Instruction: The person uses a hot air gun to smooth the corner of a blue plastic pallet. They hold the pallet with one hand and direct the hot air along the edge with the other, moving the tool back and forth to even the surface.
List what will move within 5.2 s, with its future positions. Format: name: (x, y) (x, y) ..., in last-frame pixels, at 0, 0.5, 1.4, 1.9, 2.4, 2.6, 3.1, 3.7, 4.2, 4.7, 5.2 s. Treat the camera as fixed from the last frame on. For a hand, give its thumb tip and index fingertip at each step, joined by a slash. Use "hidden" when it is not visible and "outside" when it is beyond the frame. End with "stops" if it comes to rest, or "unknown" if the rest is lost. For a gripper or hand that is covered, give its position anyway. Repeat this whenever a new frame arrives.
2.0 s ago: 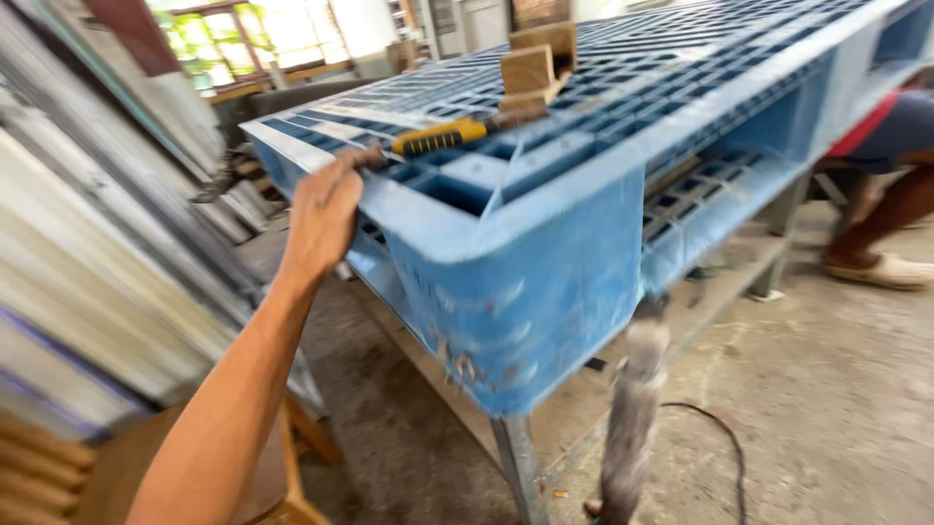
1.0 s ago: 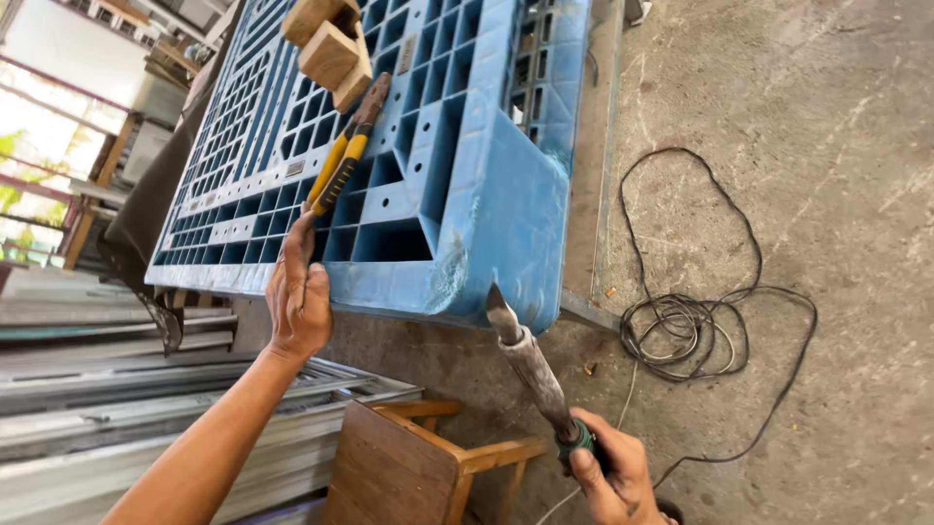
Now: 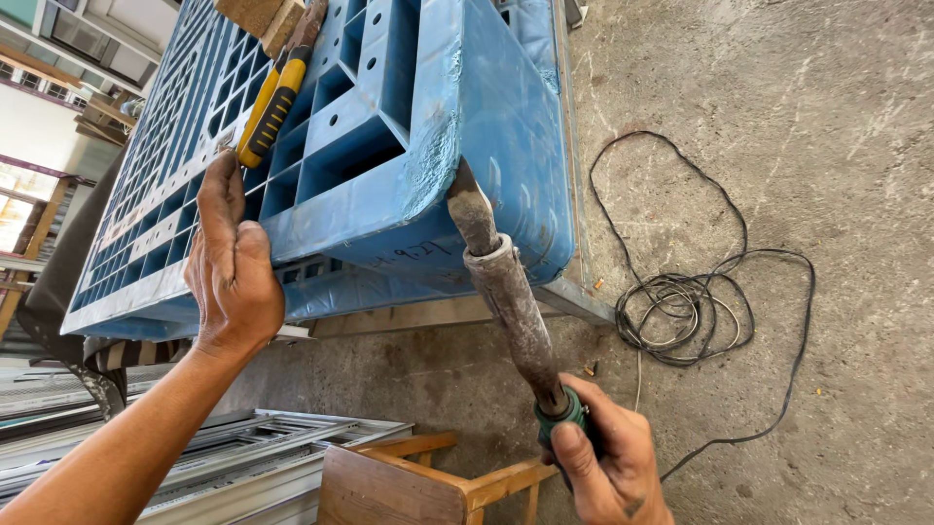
soldering iron style heat tool with green and black handle: (536, 365) (513, 373) (467, 367) (453, 358) (438, 352) (471, 375) (515, 350) (499, 350) (509, 355) (501, 354) (503, 349)
left hand: (247, 225)/(222, 152) (247, 231)/(219, 159) (237, 226)/(205, 154) (238, 222)/(206, 150) (235, 221)/(198, 147) (233, 223)/(196, 146) (227, 226)/(188, 152) stops
right hand: (560, 429)/(550, 381) (524, 446)/(542, 396) (470, 439)/(492, 394) (449, 422)/(475, 376) (439, 417)/(465, 375) (470, 440)/(483, 384) (537, 426)/(525, 372) (520, 430)/(507, 377) (524, 437)/(515, 382) (528, 428)/(507, 382) (531, 425)/(510, 380)

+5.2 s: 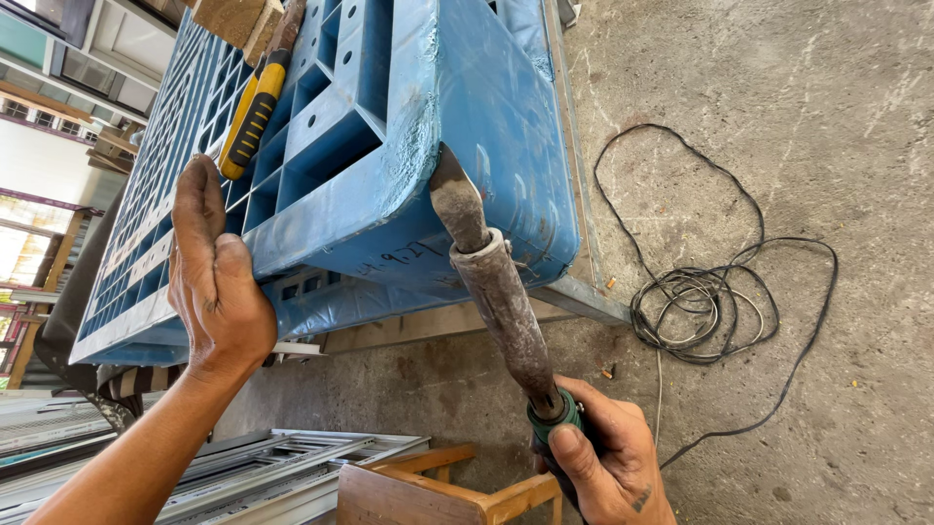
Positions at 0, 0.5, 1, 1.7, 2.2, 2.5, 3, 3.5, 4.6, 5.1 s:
soldering iron style heat tool with green and black handle: (522, 350) (521, 349) (499, 362) (500, 358) (499, 350) (499, 351) (494, 343) (488, 340) (471, 328) (439, 338)
right hand: (560, 429)/(532, 384) (557, 431)/(532, 384) (521, 446)/(528, 388) (513, 440)/(502, 382) (510, 435)/(499, 378) (509, 429)/(501, 373) (501, 418)/(495, 364) (493, 414)/(492, 362) (471, 398)/(486, 345) (438, 406)/(451, 361)

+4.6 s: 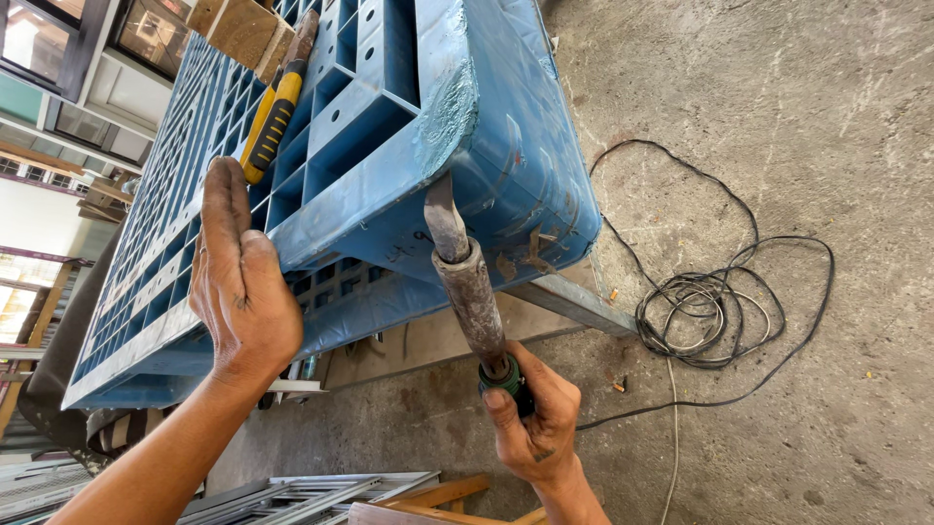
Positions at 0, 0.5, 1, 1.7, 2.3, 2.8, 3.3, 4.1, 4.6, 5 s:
soldering iron style heat tool with green and black handle: (482, 324) (450, 336) (493, 326) (462, 333) (526, 397) (526, 468) (507, 443) (510, 437) (516, 426) (508, 424)
left hand: (256, 236)/(211, 163) (260, 242)/(214, 165) (259, 246)/(217, 171) (231, 218)/(167, 134) (218, 181)/(145, 93) (240, 261)/(198, 172) (270, 285)/(257, 199) (265, 284)/(266, 206) (262, 282)/(267, 207) (254, 277)/(260, 206)
right hand: (487, 389)/(495, 341) (454, 401)/(463, 360) (474, 394)/(484, 346) (419, 398)/(436, 359) (483, 479)/(520, 436) outside (478, 518)/(507, 495) (488, 515)/(508, 504) outside/(516, 482) (475, 504)/(536, 459)

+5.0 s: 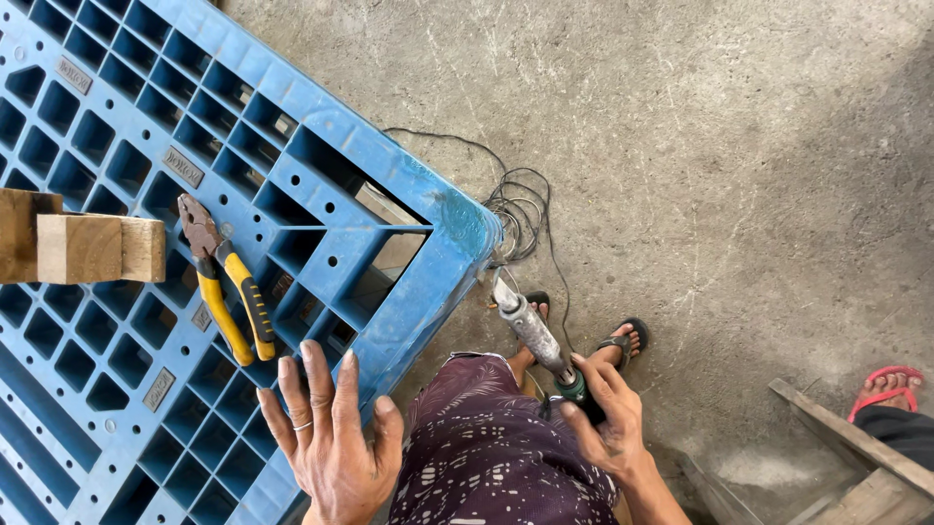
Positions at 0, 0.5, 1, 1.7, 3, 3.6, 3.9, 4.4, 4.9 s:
soldering iron style heat tool with green and black handle: (550, 354) (555, 339) (554, 343) (561, 349) (555, 320) (578, 238) (574, 218) (597, 251) (579, 182)
left hand: (383, 395)/(346, 355) (387, 394)/(347, 354) (390, 394)/(348, 352) (399, 400)/(340, 367) (360, 385)/(293, 351) (321, 345)/(249, 328) (332, 343)/(263, 328) stops
right hand: (565, 400)/(577, 355) (574, 389)/(597, 355) (571, 388)/(591, 352) (600, 385)/(571, 354) (608, 332)/(562, 327) (625, 224)/(592, 238) (618, 195)/(586, 218) (645, 229)/(612, 247) (655, 185)/(601, 153)

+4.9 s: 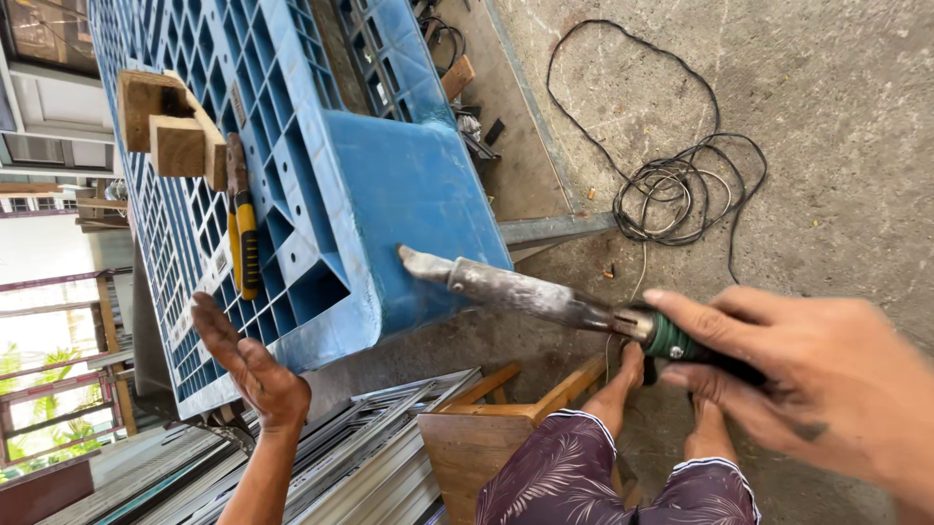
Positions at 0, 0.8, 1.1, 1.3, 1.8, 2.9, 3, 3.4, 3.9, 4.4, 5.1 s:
soldering iron style heat tool with green and black handle: (591, 315) (575, 282) (576, 319) (566, 309) (564, 311) (556, 289) (561, 307) (569, 347) (573, 378) (588, 396) (583, 367)
left hand: (246, 343)/(193, 308) (247, 337)/(195, 300) (247, 333)/(193, 296) (244, 336)/(189, 297) (243, 332)/(186, 292) (243, 330)/(185, 286) (243, 328)/(187, 283) (245, 321)/(190, 279) (243, 312)/(189, 273) (241, 298)/(183, 265) (244, 281)/(186, 251)
right hand: (674, 388)/(648, 296) (662, 348)/(635, 239) (686, 399)/(650, 283) (659, 390)/(632, 278) (656, 396)/(637, 280) (635, 378)/(619, 268) (654, 394)/(627, 280) (665, 439)/(650, 330) (668, 484)/(657, 369) (674, 500)/(657, 395) (643, 467)/(658, 368)

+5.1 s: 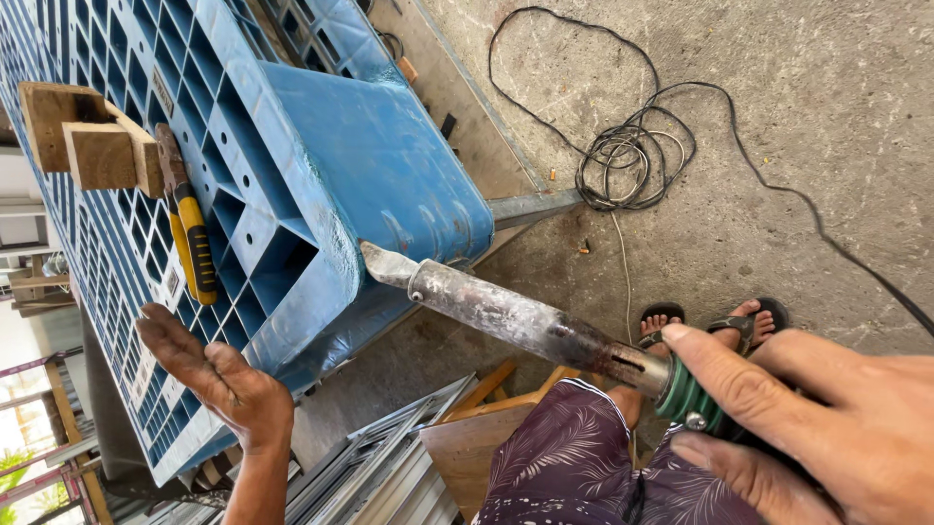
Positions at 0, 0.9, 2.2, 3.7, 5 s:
soldering iron style heat tool with green and black handle: (595, 351) (560, 386) (485, 389) (576, 353) (498, 384)
left hand: (213, 347)/(139, 328) (211, 326)/(138, 315) (204, 317)/(106, 314) (195, 322)/(109, 320) (197, 315)/(107, 310)
right hand: (691, 448)/(677, 332) (652, 515)/(649, 409) (506, 483)/(550, 425) (630, 462)/(641, 360) (518, 477)/(559, 414)

